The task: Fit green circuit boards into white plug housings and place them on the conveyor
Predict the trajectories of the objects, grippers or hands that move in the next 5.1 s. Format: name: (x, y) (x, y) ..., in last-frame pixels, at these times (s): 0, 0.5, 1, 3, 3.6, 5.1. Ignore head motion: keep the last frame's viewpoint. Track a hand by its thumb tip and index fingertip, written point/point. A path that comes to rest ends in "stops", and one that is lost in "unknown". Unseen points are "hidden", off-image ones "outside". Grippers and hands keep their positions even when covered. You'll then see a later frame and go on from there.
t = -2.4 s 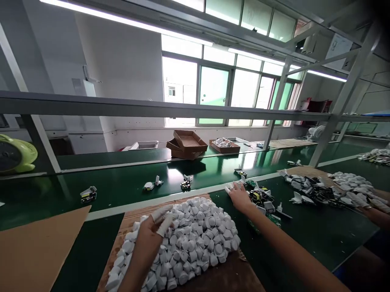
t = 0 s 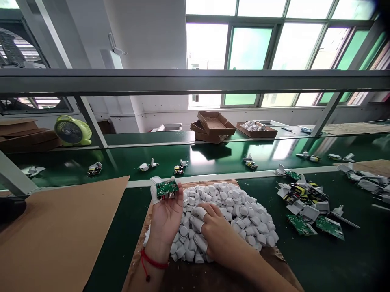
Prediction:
green circuit board with white plug: (165, 189) (194, 204) (198, 215) (199, 255) (205, 234) (200, 218)
small white plastic cap: hidden (221, 210) (213, 214) hidden hidden (211, 208)
left hand: (158, 190)/(169, 177) (198, 215)/(193, 184) (209, 232)/(204, 186) (195, 265)/(206, 228) (217, 234)/(221, 219) (221, 236)/(213, 195)
right hand: (207, 239)/(200, 234) (222, 214)/(219, 200) (212, 220)/(211, 198) (221, 278)/(203, 243) (215, 220)/(201, 210) (212, 216)/(198, 191)

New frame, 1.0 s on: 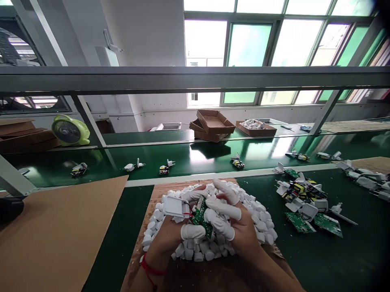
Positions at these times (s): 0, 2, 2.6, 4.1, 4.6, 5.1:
green circuit board with white plug: (196, 214) (197, 254) (203, 233) (198, 217) (178, 187) (182, 194)
left hand: (207, 232)/(202, 185) (193, 264)/(204, 227) (215, 233)/(219, 218) (219, 235)/(211, 194) (188, 193)/(177, 183) (187, 197)/(182, 183)
right hand: (210, 219)/(209, 197) (219, 277)/(201, 242) (213, 219)/(199, 209) (210, 216)/(197, 190) (217, 237)/(216, 244) (214, 235)/(206, 239)

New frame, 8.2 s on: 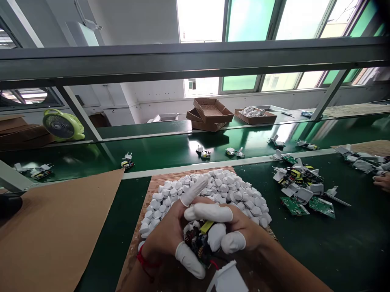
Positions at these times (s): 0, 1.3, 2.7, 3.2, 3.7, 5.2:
green circuit board with white plug: (204, 242) (69, 166) stops
green circuit board with white plug: hidden hidden (231, 182) (182, 178) (176, 176) (200, 221)
left hand: outside/(200, 172) (130, 174)/(135, 167) (198, 186)/(204, 181) (174, 177)/(183, 168) (169, 177)/(179, 168) unknown
right hand: (227, 254)/(196, 221) (219, 184)/(206, 190) (251, 169)/(241, 165) (228, 174)/(223, 170) (234, 194)/(227, 195) (217, 225)/(197, 197)

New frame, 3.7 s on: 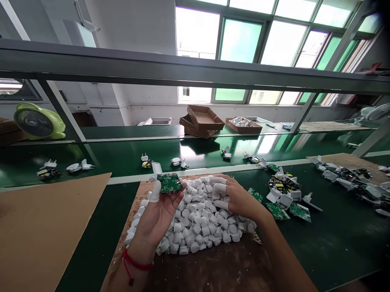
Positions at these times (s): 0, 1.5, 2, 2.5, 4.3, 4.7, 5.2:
green circuit board with white plug: (168, 182) (192, 228) (196, 228) (197, 232) hidden (167, 192) (205, 222)
small white plastic cap: hidden (206, 230) (211, 229) (211, 232) hidden (173, 192) hidden
right hand: (224, 200)/(217, 202) (209, 231)/(189, 203) (213, 230)/(188, 203) (213, 218)/(190, 215) (214, 186)/(202, 178) (212, 196)/(204, 193) (223, 199)/(212, 193)

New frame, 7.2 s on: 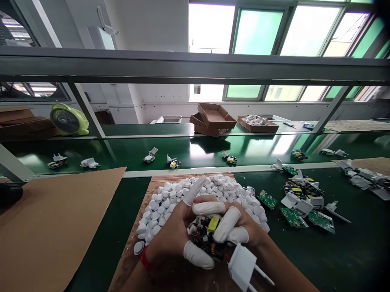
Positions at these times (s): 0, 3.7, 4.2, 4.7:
green circuit board with white plug: (212, 239) (111, 166) stops

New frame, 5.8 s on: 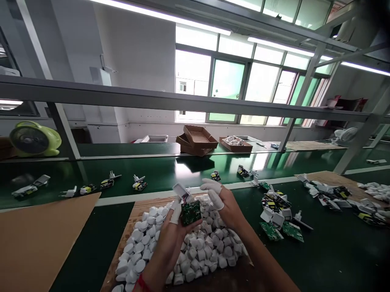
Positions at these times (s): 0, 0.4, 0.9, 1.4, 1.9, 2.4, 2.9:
green circuit board with white plug: (190, 210) (169, 199) (191, 212) (189, 223) (189, 222) (189, 228) (196, 245)
small white plastic cap: hidden hidden (207, 210) (201, 221) (199, 224) (199, 235) (207, 246)
left hand: (179, 205)/(182, 196) (162, 202)/(170, 193) (200, 225)/(195, 207) (200, 233)/(196, 203) (195, 240)/(197, 200) (197, 254)/(204, 221) (206, 277)/(212, 235)
right hand: (208, 191)/(201, 192) (214, 211)/(209, 212) (209, 211)/(202, 200) (204, 221)/(194, 212) (203, 229)/(200, 206) (200, 241)/(186, 205) (207, 246)/(199, 226)

